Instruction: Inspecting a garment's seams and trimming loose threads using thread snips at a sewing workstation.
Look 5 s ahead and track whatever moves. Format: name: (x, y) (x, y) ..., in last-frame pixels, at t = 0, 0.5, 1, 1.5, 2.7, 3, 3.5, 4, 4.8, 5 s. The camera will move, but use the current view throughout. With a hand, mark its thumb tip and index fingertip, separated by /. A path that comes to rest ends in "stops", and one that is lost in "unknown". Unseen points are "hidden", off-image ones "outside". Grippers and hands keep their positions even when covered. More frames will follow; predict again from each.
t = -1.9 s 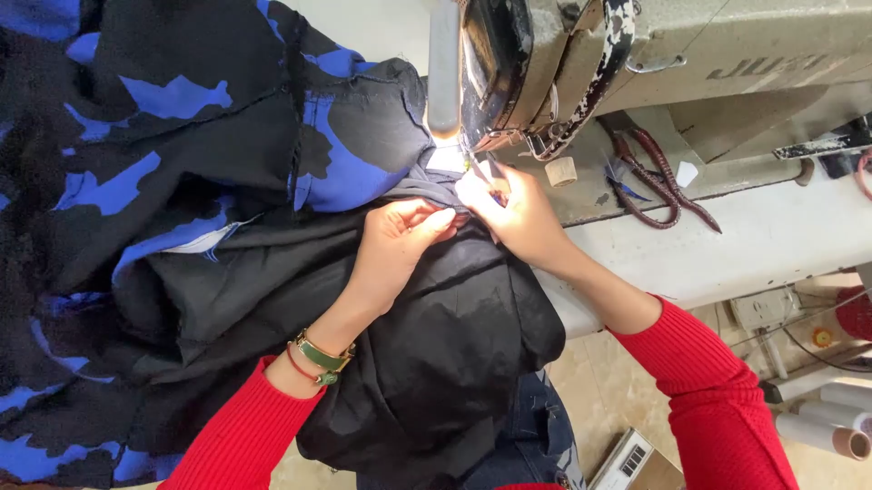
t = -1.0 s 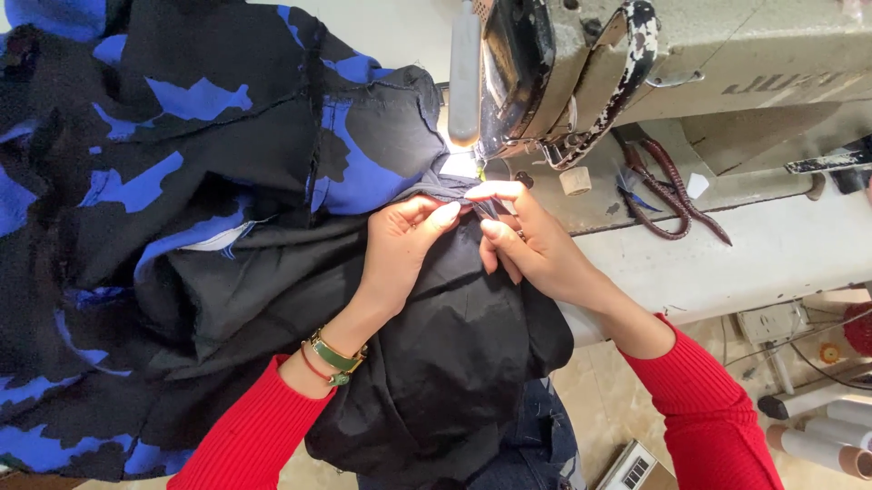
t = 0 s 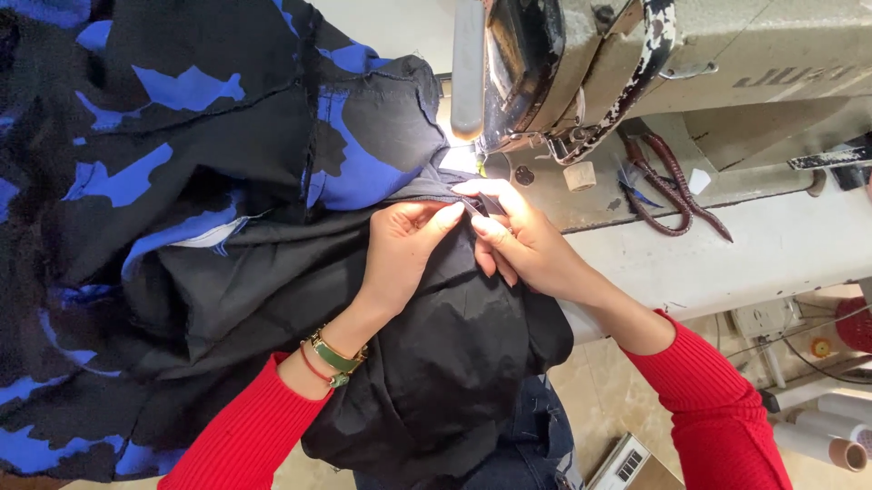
small metal thread snips: (485, 210) (486, 209) (486, 205) (515, 199) (501, 176) (511, 222) (517, 216) (534, 208) (554, 221) (527, 245)
left hand: (463, 206)/(468, 205) (463, 206)/(467, 201) (465, 206)/(469, 200) (443, 202)/(450, 199) (463, 215)/(445, 201) (448, 197)/(432, 183) (446, 199)/(438, 185) (468, 210)/(478, 203) (468, 216)/(471, 203) (462, 211)/(468, 202)
right hand: (482, 220)/(461, 196) (483, 219)/(462, 196) (481, 215)/(461, 198) (497, 202)/(485, 193) (489, 184)/(486, 188) (487, 225)/(493, 202) (491, 211)/(494, 203) (493, 208)/(501, 214) (519, 206)/(524, 201) (502, 244)/(492, 218)

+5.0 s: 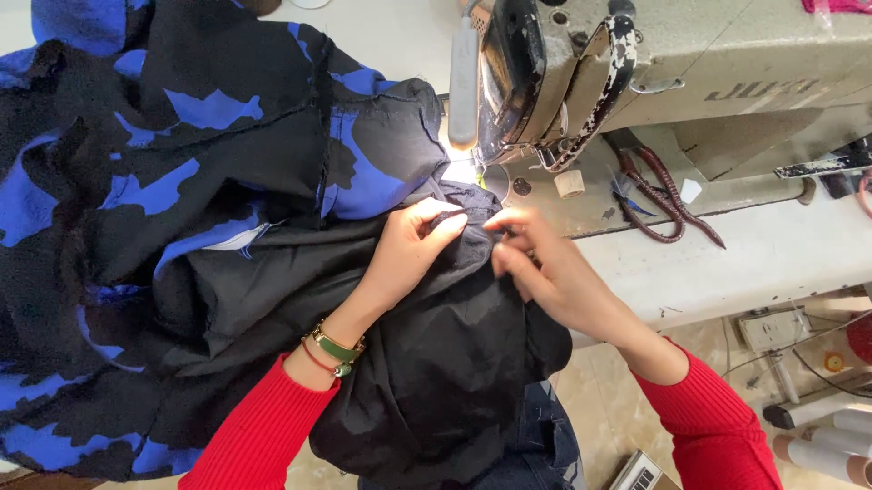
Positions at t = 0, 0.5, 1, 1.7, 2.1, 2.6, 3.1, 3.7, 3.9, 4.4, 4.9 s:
small metal thread snips: (525, 250) (493, 232) (503, 224) (494, 244) (546, 236) (522, 218) (543, 220) (534, 211) (532, 221) (525, 218) (501, 231)
left hand: (463, 220)/(469, 211) (454, 220)/(451, 250) (460, 223)/(466, 243) (465, 230)/(473, 240) (472, 239)/(474, 236) (452, 205)/(459, 200) (464, 226)/(461, 216) (473, 221)/(476, 221) (466, 220)/(474, 218) (464, 215)/(472, 215) (481, 223)/(481, 213)
right hand: (501, 250)/(491, 225) (488, 240)/(473, 208) (494, 233)/(486, 196) (482, 234)/(492, 232) (519, 226)/(524, 225) (488, 222)/(495, 214) (514, 211)/(513, 222) (508, 208)/(509, 231) (503, 215)/(501, 210) (505, 216)/(496, 201) (494, 236)/(481, 216)

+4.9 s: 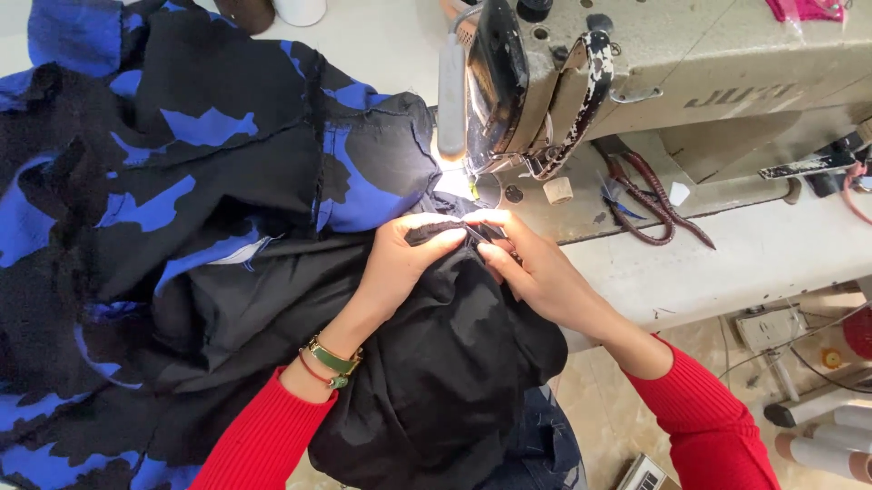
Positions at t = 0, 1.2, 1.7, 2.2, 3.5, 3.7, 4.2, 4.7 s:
black and blue patterned garment: (290, 264) (293, 266) (295, 265) (294, 267) (279, 270) (269, 271) (229, 286) (220, 222)
small metal thread snips: (493, 240) (508, 243) (498, 233) (509, 232) (510, 248) (501, 246) (471, 277) (394, 250)
left hand: (473, 233)/(473, 222) (470, 241)/(469, 231) (465, 248)/(467, 243) (462, 233)/(462, 227) (436, 223)/(412, 235) (429, 228)/(412, 195) (243, 299)/(157, 266) (239, 192)/(157, 125)
right hand: (487, 244)/(473, 225) (479, 242)/(480, 234) (477, 227)/(486, 225) (476, 224)/(485, 220) (471, 247)/(479, 222) (475, 235)/(481, 234) (440, 297)/(458, 311) (357, 259)/(388, 266)

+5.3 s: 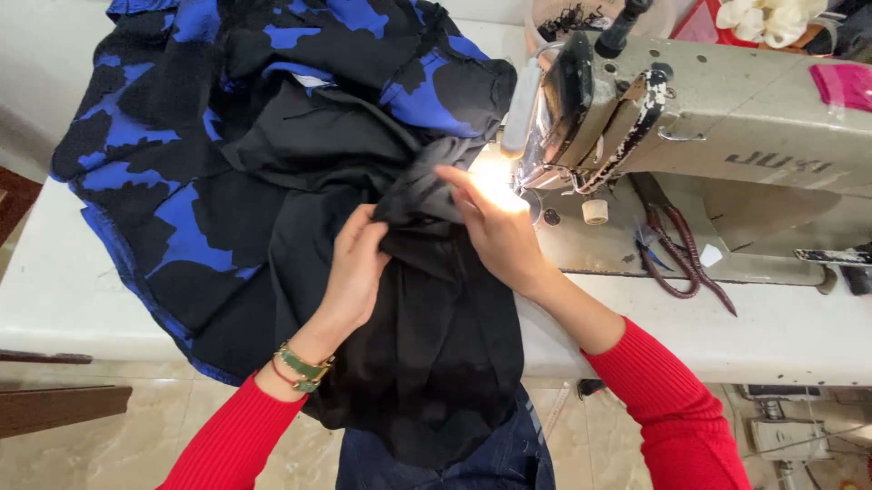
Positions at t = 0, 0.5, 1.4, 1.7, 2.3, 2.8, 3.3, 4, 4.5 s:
black and blue patterned garment: (307, 188) (289, 163) (331, 173) (328, 174) (339, 165) (336, 166) (334, 169) stops
small metal thread snips: hidden hidden (514, 226) (524, 214) (531, 213) (535, 212) (522, 221) (529, 220) (536, 231)
left hand: (383, 225)/(398, 219) (308, 106)/(313, 89) (477, 211)/(484, 203) (475, 193)/(465, 209) (485, 193)/(490, 200) (490, 204)/(493, 202) (487, 201)/(494, 203) (492, 215)/(495, 214) (460, 190)/(464, 191)
right hand: (459, 198)/(439, 174) (382, 165)/(389, 166) (497, 228)/(496, 217) (508, 215)/(513, 210) (508, 205)/(511, 200) (507, 207)/(511, 206) (510, 211)/(512, 202) (507, 220)/(518, 208) (524, 228)/(524, 228)

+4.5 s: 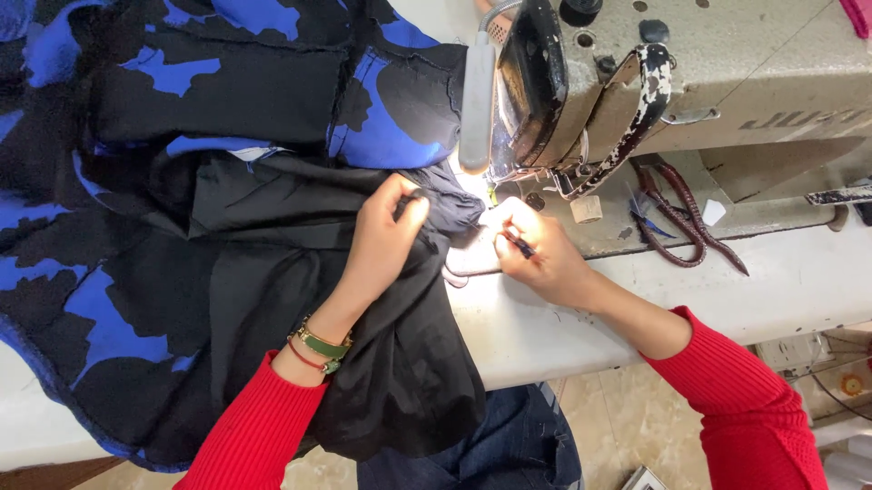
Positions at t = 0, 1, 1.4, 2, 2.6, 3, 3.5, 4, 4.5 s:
small metal thread snips: (516, 241) (563, 259) (509, 244) (484, 237) (494, 236) (505, 219) (494, 219) (498, 244) (525, 259)
left hand: (420, 206)/(425, 206) (456, 242)/(451, 243) (448, 218)/(447, 235) (447, 207)/(448, 225) (368, 159)/(409, 193) (447, 216)/(437, 220) (412, 184)/(416, 197) (386, 168)/(392, 207) (367, 162)/(387, 197)
right hand: (502, 240)/(502, 239) (551, 260)/(544, 271) (483, 278)/(497, 233) (470, 243)/(477, 232) (464, 251)/(476, 218) (465, 228)/(474, 225) (468, 229)/(471, 211) (467, 238)/(486, 228) (479, 248)/(486, 252)

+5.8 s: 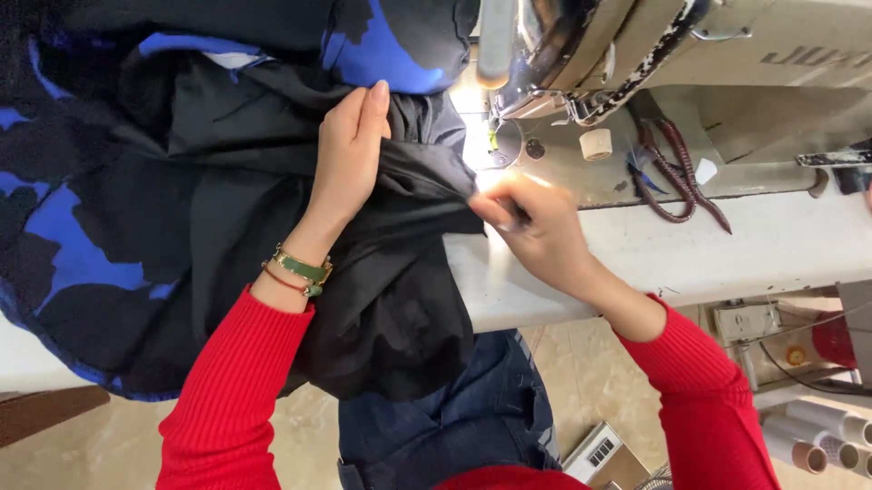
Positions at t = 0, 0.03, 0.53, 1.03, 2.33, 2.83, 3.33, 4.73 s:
black and blue patterned garment: (245, 157) (245, 159) (227, 193) (236, 216) (202, 232) (202, 232) (202, 232) (184, 240)
small metal thread snips: (518, 214) (521, 218) (567, 314) (499, 239) (506, 296) (482, 277) (358, 212) (319, 105)
left hand: (380, 87)/(373, 138) (381, 87)/(375, 137) (401, 267)/(390, 251) (382, 360)/(382, 361) (365, 400)/(373, 476) unknown
right hand: (481, 203)/(489, 218) (488, 212)/(497, 226) (534, 321)/(519, 306) (468, 249)/(462, 218) (495, 295)/(469, 266) (472, 273)/(458, 255) (353, 217)/(330, 162) outside

